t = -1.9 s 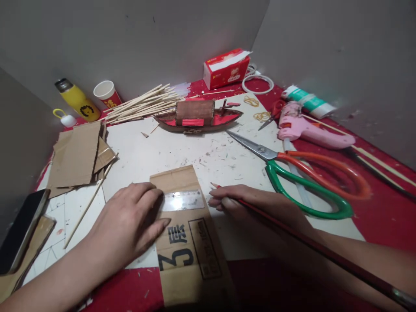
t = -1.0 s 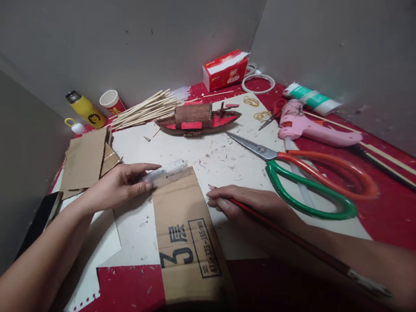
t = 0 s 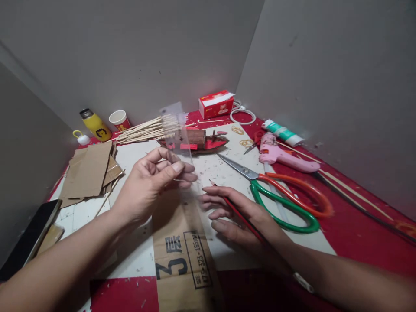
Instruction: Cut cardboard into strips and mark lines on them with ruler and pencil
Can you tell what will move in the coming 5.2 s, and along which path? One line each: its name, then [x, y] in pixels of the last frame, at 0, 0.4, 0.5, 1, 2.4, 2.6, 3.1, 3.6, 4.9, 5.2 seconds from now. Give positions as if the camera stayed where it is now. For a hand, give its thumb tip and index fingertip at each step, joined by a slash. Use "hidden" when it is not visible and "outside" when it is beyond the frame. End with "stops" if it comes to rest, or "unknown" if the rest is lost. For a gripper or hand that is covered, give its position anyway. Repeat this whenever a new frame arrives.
clear plastic ruler: [183, 165] [197, 182] [197, 178] [193, 176] [198, 173] [197, 174] [173, 179] [170, 181] stops
red and black pencil: [255, 231] [289, 206] [278, 192] [249, 170] [260, 171] [274, 168] [214, 176] [276, 196] [228, 252] [226, 250]
left hand: [193, 165]/[178, 167] [168, 159]/[170, 156] [167, 167]/[169, 163] [175, 180]/[176, 177] [173, 175]/[175, 171] [175, 173]/[175, 172] [172, 180]/[177, 171] [169, 181]/[174, 175] stops
right hand: [206, 220]/[202, 196] [226, 183]/[221, 183] [229, 175]/[225, 178] [219, 163]/[218, 165] [230, 172]/[221, 163] [226, 171]/[219, 166] [178, 174]/[176, 172] [226, 164]/[212, 165] [195, 231]/[188, 231] [196, 232]/[187, 229]

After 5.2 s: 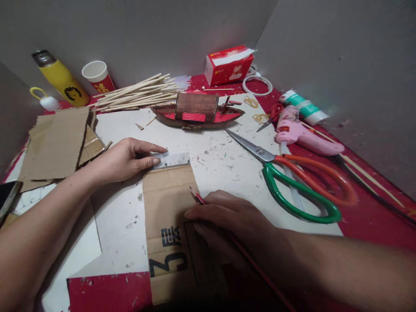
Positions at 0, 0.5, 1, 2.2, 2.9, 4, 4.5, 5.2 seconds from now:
clear plastic ruler: [162, 161] [163, 163] [164, 163] [165, 163] [165, 163] [165, 163] [166, 163] [147, 133]
red and black pencil: [244, 253] [274, 235] [248, 169] [228, 171] [228, 171] [229, 173] [228, 172] [254, 199]
left hand: [163, 161]/[166, 154] [162, 163]/[168, 155] [160, 163]/[168, 156] [160, 164]/[168, 155] [161, 164]/[169, 156] [160, 164]/[169, 156] [161, 164]/[169, 156] [147, 136]/[152, 130]
right hand: [200, 226]/[189, 223] [213, 196]/[197, 187] [188, 164]/[181, 166] [183, 171]/[182, 174] [182, 172]/[183, 176] [182, 174]/[184, 177] [182, 173]/[183, 177] [200, 162]/[195, 161]

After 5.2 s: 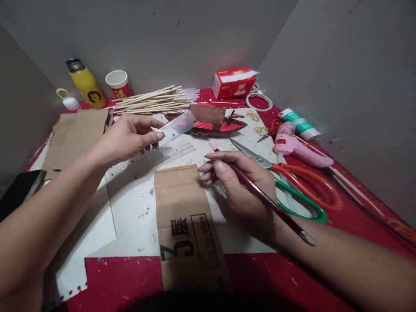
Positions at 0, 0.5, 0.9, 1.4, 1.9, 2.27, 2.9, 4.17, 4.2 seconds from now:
clear plastic ruler: [165, 134] [145, 167] [148, 166] [148, 169] stops
red and black pencil: [257, 192] [250, 191] [243, 195] [239, 196] [235, 202] [234, 200] [233, 201] [252, 180] [252, 177]
left hand: [165, 137]/[169, 132] [143, 167]/[148, 166] [145, 168]/[149, 162] [146, 172]/[148, 165] stops
right hand: [213, 161]/[208, 160] [206, 167]/[204, 158] [200, 174]/[197, 164] [198, 178]/[193, 170] [195, 179]/[192, 174] [193, 181]/[190, 175] [193, 181]/[190, 175] [187, 172]/[180, 177] [183, 173]/[178, 178]

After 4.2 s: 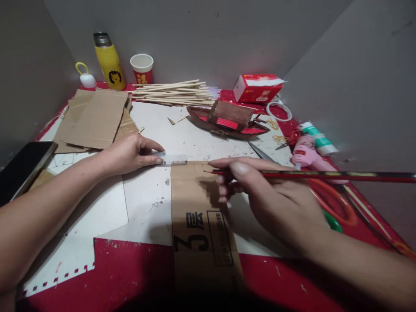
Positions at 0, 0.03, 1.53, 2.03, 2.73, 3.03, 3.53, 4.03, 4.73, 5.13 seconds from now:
clear plastic ruler: [164, 159] [164, 159] [165, 161] [165, 161] [165, 162] [165, 162] [150, 143] [143, 148] [143, 148] hidden
red and black pencil: [306, 175] [304, 173] [238, 169] [239, 168] [238, 168] [239, 167] [242, 186] [240, 179] hidden [239, 217]
printed cardboard piece: [201, 227] [201, 227] [201, 227] [201, 227] [201, 227] [201, 227] [201, 227] [213, 237] [192, 110] [166, 107]
left hand: [161, 162]/[163, 155] [161, 162]/[163, 155] [162, 163]/[164, 156] [163, 163]/[164, 156] [163, 163]/[164, 157] [163, 163]/[165, 157] [148, 143]/[151, 138] [174, 181]/[184, 171] [246, 176]/[219, 152] [209, 162]/[192, 130]
right hand: [222, 161]/[209, 167] [215, 162]/[205, 168] [198, 166]/[193, 170] [197, 164]/[193, 170] [197, 165]/[194, 170] [196, 165]/[193, 171] [209, 157]/[203, 153] [202, 177]/[211, 179] [306, 165]/[283, 120] [221, 195]/[209, 185]

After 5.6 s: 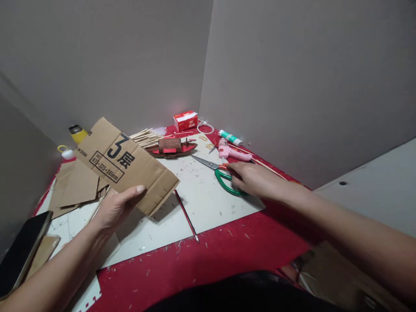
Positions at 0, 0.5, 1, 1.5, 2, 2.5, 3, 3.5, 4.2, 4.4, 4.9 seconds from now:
printed cardboard piece: [127, 166] [117, 166] [108, 167] [111, 167] [113, 168] [113, 168] [119, 170] [118, 169] [122, 171] [122, 172] [115, 168]
large scissors with green and orange handles: [224, 171] [230, 171] [213, 213] [210, 213] [208, 213] [206, 215] [207, 216] [206, 216] [205, 216] [204, 216] [219, 175]
left hand: [148, 185]/[144, 169] [135, 181]/[136, 164] [129, 183]/[130, 161] [133, 183]/[132, 165] [134, 184]/[134, 164] [134, 184]/[132, 159] [138, 186]/[132, 159] [137, 187]/[133, 160] [138, 188]/[136, 162] [140, 187]/[138, 162] [133, 177]/[131, 159]
right hand: [233, 177]/[224, 174] [231, 179]/[240, 178] [213, 231]/[207, 224] [202, 226]/[206, 226] [199, 221]/[215, 226] [202, 227]/[204, 224] [201, 224]/[211, 228] [200, 223]/[213, 230] [200, 224]/[212, 227] [200, 225]/[213, 228] [221, 181]/[229, 180]

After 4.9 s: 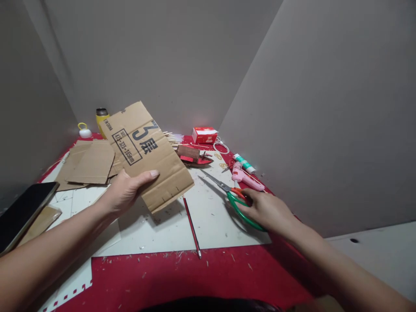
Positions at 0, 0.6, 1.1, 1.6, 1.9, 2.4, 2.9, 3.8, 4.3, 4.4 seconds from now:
clear plastic ruler: hidden hidden hidden [131, 179] [131, 179] [131, 179] [131, 179] [151, 169] [137, 178] [138, 177]
red and black pencil: [192, 226] [192, 226] [219, 209] [228, 171] [216, 183] [228, 193] [206, 194] [205, 189] [213, 186] [213, 186]
printed cardboard piece: [147, 156] [143, 156] [149, 157] [177, 230] [183, 223] [186, 202] [176, 220] stops
left hand: [159, 171]/[156, 153] [154, 164]/[155, 161] [158, 173]/[158, 162] [169, 218]/[181, 210] [156, 179]/[158, 177] [156, 179]/[152, 183] [157, 185]/[159, 182] [153, 175]/[142, 189] [136, 183]/[131, 180] [135, 184]/[131, 180]
right hand: [232, 200]/[240, 202] [192, 218]/[202, 218] [212, 197]/[204, 193] [198, 163]/[196, 171] [192, 191]/[202, 206] [203, 191]/[208, 205] [197, 195]/[195, 192] [195, 186]/[190, 188] stops

